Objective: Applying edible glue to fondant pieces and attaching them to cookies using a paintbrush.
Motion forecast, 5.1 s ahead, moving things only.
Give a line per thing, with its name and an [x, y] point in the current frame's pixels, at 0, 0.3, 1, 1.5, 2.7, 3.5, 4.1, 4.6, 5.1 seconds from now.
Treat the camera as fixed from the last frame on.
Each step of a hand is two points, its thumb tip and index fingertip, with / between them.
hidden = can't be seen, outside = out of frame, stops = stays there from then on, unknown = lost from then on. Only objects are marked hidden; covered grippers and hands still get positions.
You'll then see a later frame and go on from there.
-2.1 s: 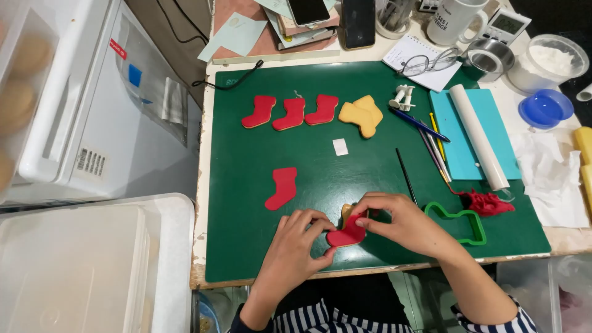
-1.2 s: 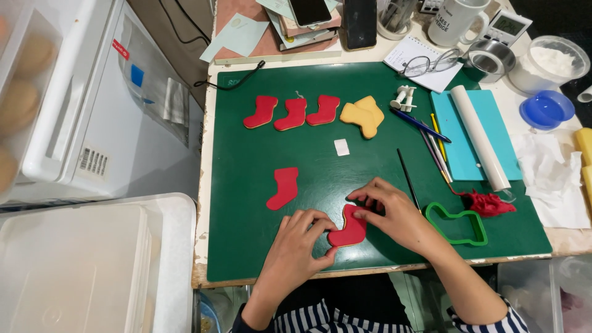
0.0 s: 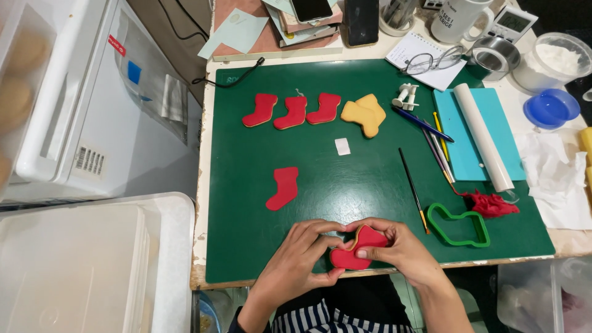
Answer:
left hand: [342, 267]/[345, 247] [343, 266]/[345, 246] [343, 265]/[346, 245] [343, 265]/[340, 243] [339, 265]/[331, 239] [339, 268]/[334, 243] [339, 265]/[338, 241] [341, 266]/[337, 244] [338, 270]/[335, 246]
right hand: [353, 251]/[345, 231] [359, 240]/[346, 237] [361, 231]/[347, 237] [374, 231]/[357, 219] [380, 236]/[363, 213] [390, 232]/[369, 221] [376, 234]/[371, 220] [395, 236]/[371, 224] [380, 240]/[369, 218]

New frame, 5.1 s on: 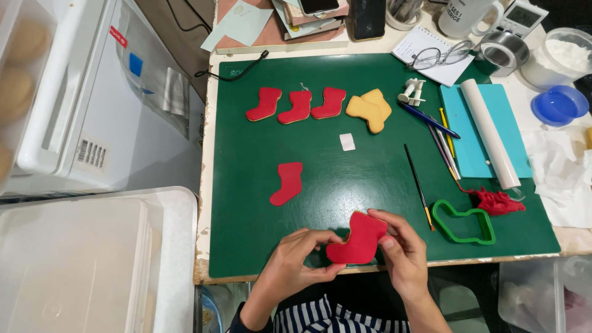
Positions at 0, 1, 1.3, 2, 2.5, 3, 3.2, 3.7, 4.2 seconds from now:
right hand: [385, 236]/[374, 214] [355, 274]/[365, 214] [350, 266]/[344, 247] [354, 262]/[347, 254] [345, 263]/[336, 254] [346, 261]/[339, 249] [348, 263]/[341, 252] [351, 262]/[349, 249] [354, 276]/[361, 209]

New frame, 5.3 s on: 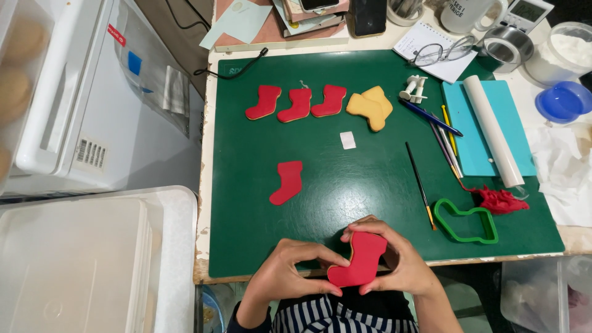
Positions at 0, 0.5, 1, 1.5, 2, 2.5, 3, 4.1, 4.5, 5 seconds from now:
stocking cookie with red fondant: [361, 262] [362, 270] [364, 259] [368, 245] [362, 247] [360, 248] [359, 248] [358, 252] [360, 254] [369, 242]
left hand: [341, 294]/[346, 263] [336, 300]/[342, 275] [328, 251]/[339, 252] [342, 266]/[342, 228] [341, 265]/[343, 250] [341, 269]/[340, 257] [340, 270]/[341, 258] [343, 270]/[354, 269] [348, 292]/[359, 254] [340, 281]/[351, 231]
right hand: [362, 293]/[351, 230] [368, 301]/[349, 239] [364, 292]/[359, 228] [358, 275]/[374, 215] [357, 280]/[360, 217] [358, 279]/[355, 219] [358, 278]/[354, 219] [360, 282]/[349, 224] [356, 286]/[356, 224] [357, 269]/[375, 212]

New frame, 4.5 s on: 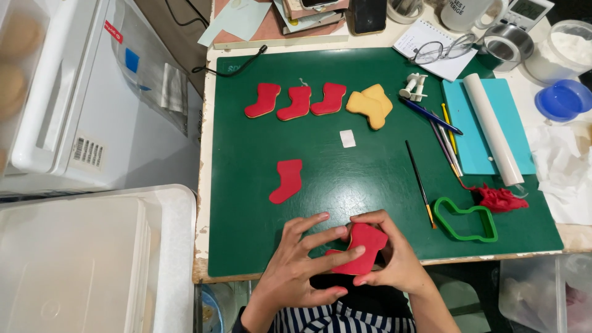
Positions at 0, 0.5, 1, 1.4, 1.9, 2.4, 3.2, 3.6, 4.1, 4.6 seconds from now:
stocking cookie with red fondant: [360, 252] [369, 240] [369, 235] [364, 238] [347, 245] [346, 246] [353, 242] [355, 242] [349, 240] [351, 251]
left hand: [348, 290]/[359, 252] [340, 279]/[351, 229] [341, 273]/[345, 212] [342, 254]/[339, 213] [341, 264]/[335, 245] [341, 259]/[332, 250] [342, 266]/[340, 243] [345, 267]/[342, 244] [341, 267]/[335, 241] [334, 273]/[338, 251]
right hand: [356, 283]/[355, 222] [357, 267]/[374, 210] [356, 260]/[379, 207] [356, 266]/[368, 206] [348, 271]/[352, 214] [345, 262]/[339, 248] [342, 272]/[355, 200] [364, 232]/[365, 207] [342, 264]/[351, 209] [348, 275]/[348, 217]

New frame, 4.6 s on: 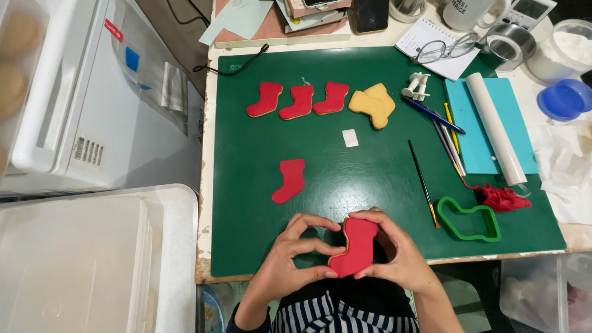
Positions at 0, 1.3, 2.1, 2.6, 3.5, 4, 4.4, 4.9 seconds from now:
left hand: [339, 273]/[343, 251] [325, 237]/[337, 247] [336, 254]/[340, 248] [325, 238]/[341, 243] [325, 258]/[345, 240] [321, 251]/[328, 251] [350, 279]/[344, 245] [350, 274]/[345, 241]
right hand: [353, 275]/[352, 216] [344, 270]/[354, 220] [346, 268]/[359, 219] [345, 269]/[360, 217] [349, 274]/[360, 217] [348, 274]/[360, 218] [349, 278]/[361, 217] [351, 276]/[364, 215]

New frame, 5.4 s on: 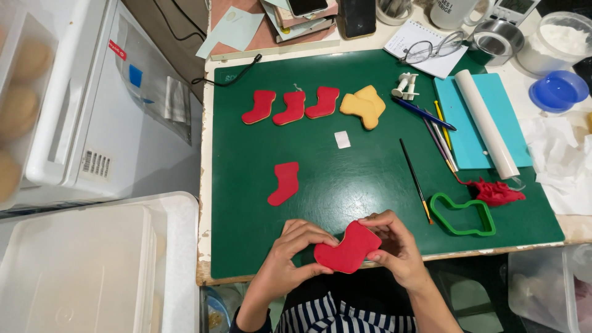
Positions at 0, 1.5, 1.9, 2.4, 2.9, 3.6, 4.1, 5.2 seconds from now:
stocking cookie with red fondant: [350, 250] [350, 257] [349, 256] [341, 243] [341, 245] [345, 244] [347, 246] [315, 204]
left hand: [336, 272]/[336, 243] [333, 270]/[337, 247] [330, 270]/[337, 245] [322, 250]/[330, 241] [324, 251]/[330, 245] [333, 266]/[331, 242] [334, 268]/[333, 242] [314, 231]/[303, 210]
right hand: [369, 253]/[363, 225] [370, 269]/[352, 228] [385, 256]/[352, 226] [364, 243]/[357, 229] [359, 247]/[359, 234] [365, 244]/[367, 223] [365, 249]/[369, 225] [382, 217]/[378, 196]

